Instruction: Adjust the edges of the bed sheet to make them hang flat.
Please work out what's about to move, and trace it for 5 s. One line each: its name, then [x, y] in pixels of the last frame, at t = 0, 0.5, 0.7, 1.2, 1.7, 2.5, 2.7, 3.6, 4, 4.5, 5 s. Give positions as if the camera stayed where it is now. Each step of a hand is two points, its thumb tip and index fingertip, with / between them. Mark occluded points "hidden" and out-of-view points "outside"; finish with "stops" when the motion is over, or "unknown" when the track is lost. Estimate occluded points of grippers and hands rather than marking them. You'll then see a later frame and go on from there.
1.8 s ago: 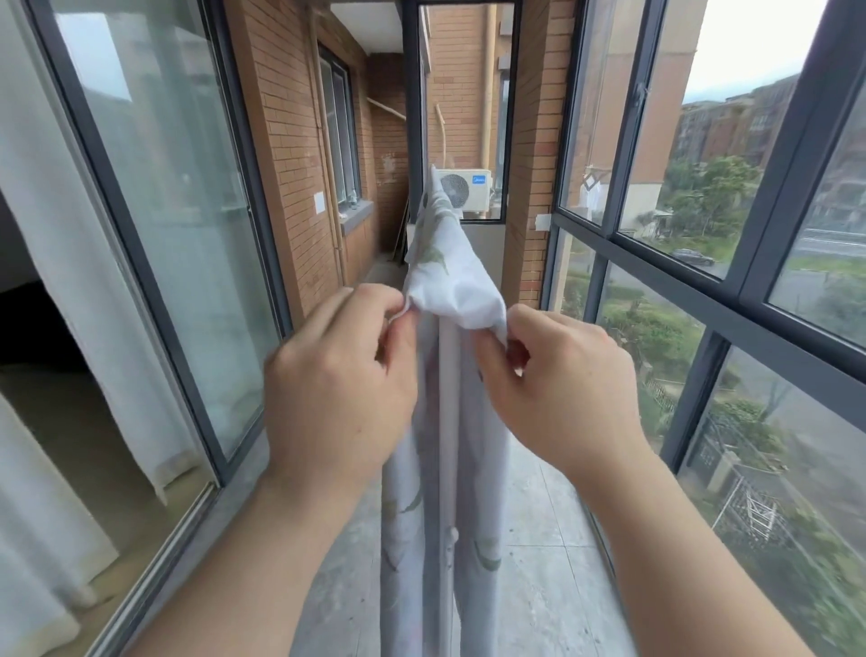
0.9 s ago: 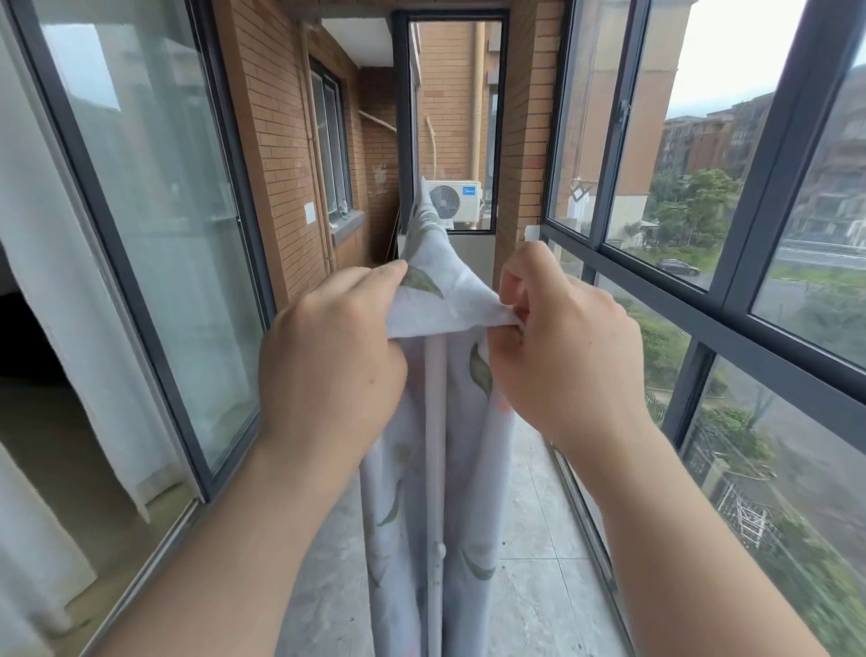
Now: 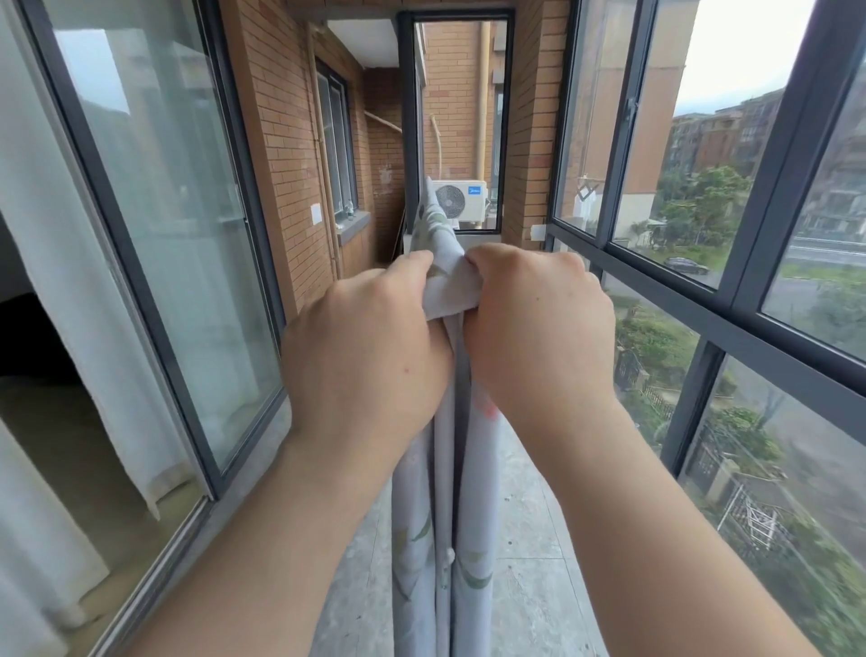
floral bed sheet: [447, 379] [460, 388] [459, 393] [454, 407] [453, 407] [442, 411] [445, 410] [444, 401] [400, 479] stops
left hand: [420, 305]/[431, 288] [365, 351]/[387, 340] [361, 355]/[402, 330] [422, 415]/[397, 437] [392, 475]/[387, 521] [382, 542]/[371, 571] [419, 497]/[396, 518] [400, 326]/[427, 371] [316, 285]/[342, 303] [129, 404]/[144, 385] [141, 389]/[148, 380]
right hand: [505, 306]/[490, 291] [540, 335]/[516, 309] [552, 362]/[540, 347] [477, 416]/[507, 423] [505, 470]/[525, 513] [486, 508]/[509, 542] [480, 479]/[516, 520] [519, 327]/[483, 360] [369, 273]/[356, 240] [175, 386]/[170, 376] [177, 363]/[168, 364]

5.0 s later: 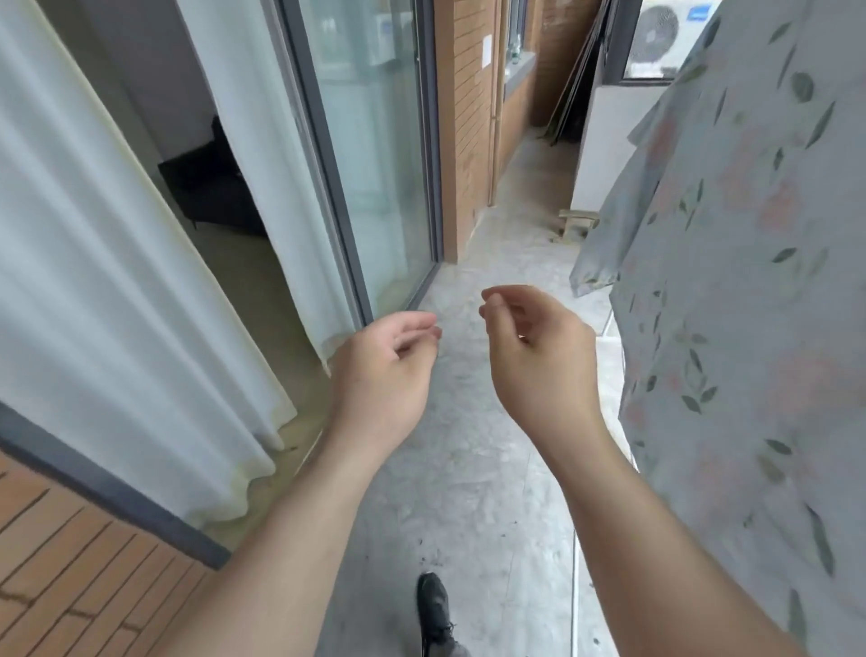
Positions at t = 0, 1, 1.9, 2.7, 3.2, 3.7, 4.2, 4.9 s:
floral bed sheet: [751, 312] [751, 312] [699, 117] [641, 25] [677, 29] [683, 40] [697, 16] [721, 1]
left hand: [435, 329]/[441, 314] [502, 116]/[510, 107] [611, 98]/[619, 93] [659, 54]/[655, 55] [711, 29]/[718, 18] [711, 39]/[718, 28] outside outside
right hand: [498, 297]/[479, 295] [542, 99]/[537, 105] [630, 139]/[649, 138] [660, 24]/[658, 23] [672, 55]/[677, 52] [682, 21]/[680, 26] outside outside

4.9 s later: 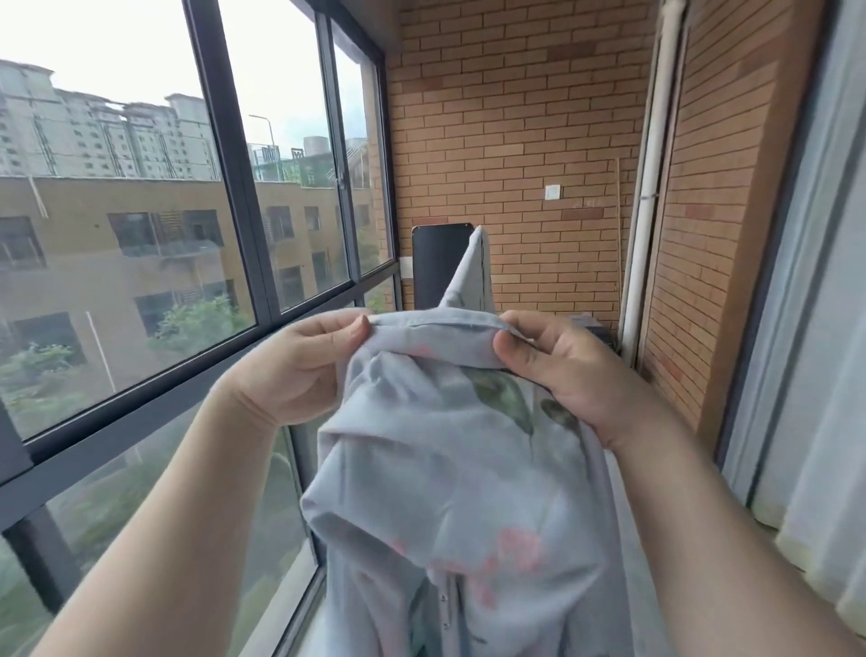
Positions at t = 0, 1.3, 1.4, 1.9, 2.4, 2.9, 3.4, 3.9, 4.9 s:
floral bed sheet: [467, 447] [475, 394] [477, 391] [464, 369] [486, 394] [480, 421] [456, 453] [422, 542] [426, 615]
left hand: [385, 323]/[424, 340] [433, 302]/[448, 274] [431, 295]/[447, 268] [449, 241]/[449, 262] [443, 252]/[453, 274] [455, 276]/[453, 296] [415, 368]/[416, 373] [400, 515]/[394, 523] [325, 458]/[357, 445]
right hand: [491, 332]/[474, 342] [463, 273]/[456, 282] [458, 271]/[458, 278] [467, 247]/[469, 257] [480, 256]/[467, 276] [474, 262]/[469, 285] [469, 315]/[478, 320] [459, 531]/[504, 533] [526, 407]/[517, 401]

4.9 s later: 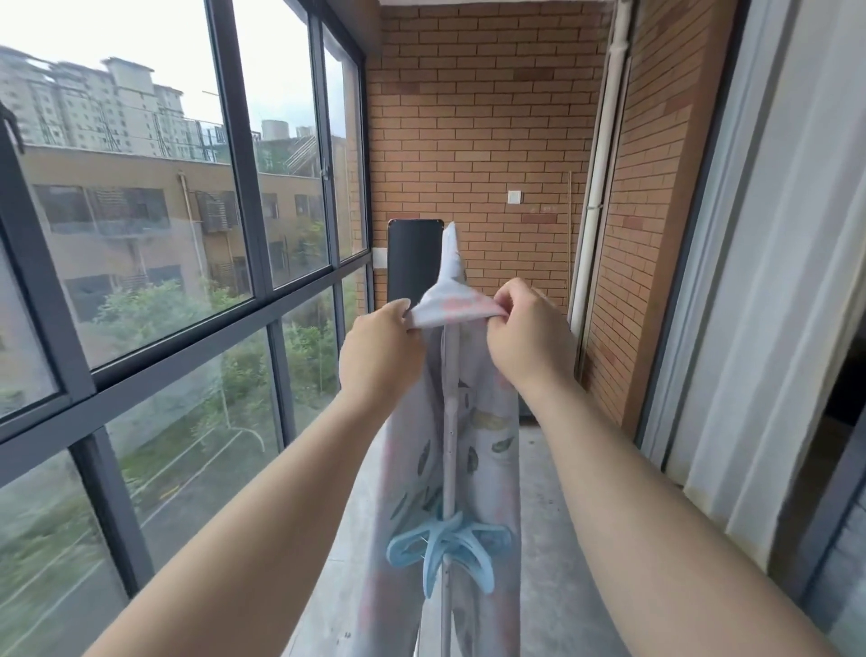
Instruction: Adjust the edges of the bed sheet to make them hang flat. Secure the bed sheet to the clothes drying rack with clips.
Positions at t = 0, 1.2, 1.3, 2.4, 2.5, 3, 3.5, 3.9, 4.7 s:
floral bed sheet: [453, 406] [469, 431] [468, 437] [456, 427] stops
large blue plastic clip: [474, 545] [474, 545] [474, 545] [474, 545] [474, 545] [472, 523] [493, 534] [562, 543] [631, 411]
large blue plastic clip: [422, 546] [422, 546] [422, 546] [422, 546] [422, 546] [422, 512] [419, 520] [480, 514] [574, 421]
left hand: [398, 333]/[412, 330] [421, 345]/[409, 371] [412, 380]/[400, 400] [440, 575]/[404, 529] [436, 576]/[407, 535] [415, 520]/[393, 505] [414, 515]/[390, 509] [500, 538]/[465, 472] [631, 426]/[581, 379]
right hand: [504, 308]/[499, 307] [518, 428]/[528, 430] [530, 427]/[537, 430] [472, 583]/[497, 540] [470, 581]/[498, 546] [479, 543]/[495, 537] [501, 544]/[529, 547] [591, 530]/[569, 534] [665, 393]/[651, 400]

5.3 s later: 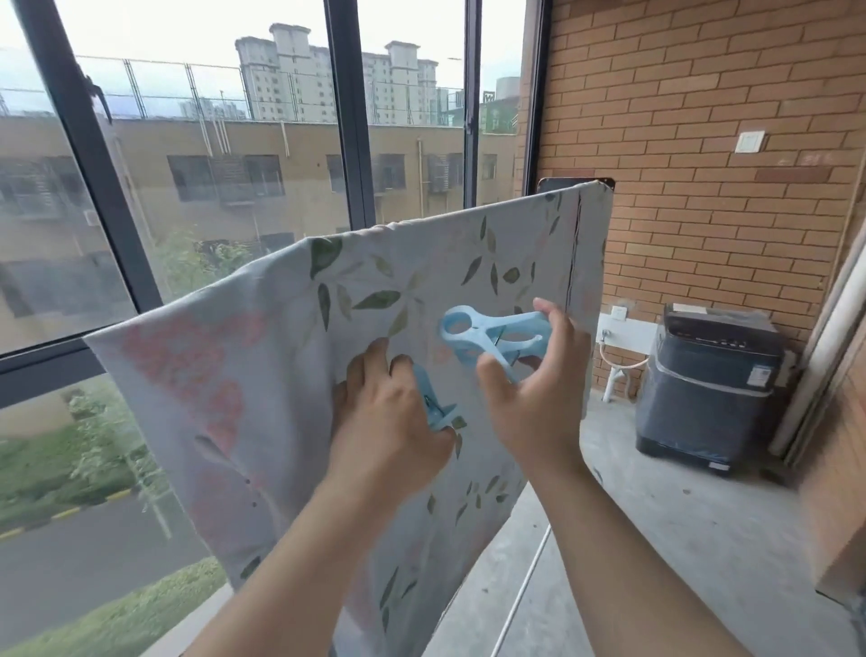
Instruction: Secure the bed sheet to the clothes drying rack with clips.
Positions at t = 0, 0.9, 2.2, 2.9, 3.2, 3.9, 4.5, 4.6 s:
large blue plastic clip: [495, 339] [509, 249] [393, 203] [509, 183] hidden hidden hidden hidden
large blue plastic clip: [428, 398] [388, 313] [377, 323] [624, 232] [692, 254] [657, 243] [648, 214] [646, 211]
left hand: [448, 415]/[412, 364] [410, 316]/[353, 273] [404, 320]/[344, 247] [653, 230]/[605, 215] [724, 245]/[656, 241] [651, 206]/[652, 227] [642, 198]/[642, 203] [633, 196]/[631, 198]
right hand: [492, 353]/[537, 304] [474, 270]/[489, 215] [275, 133]/[323, 179] [627, 249]/[582, 262] [718, 232]/[688, 242] [683, 214]/[667, 221] [673, 187]/[667, 199] [663, 184]/[664, 195]

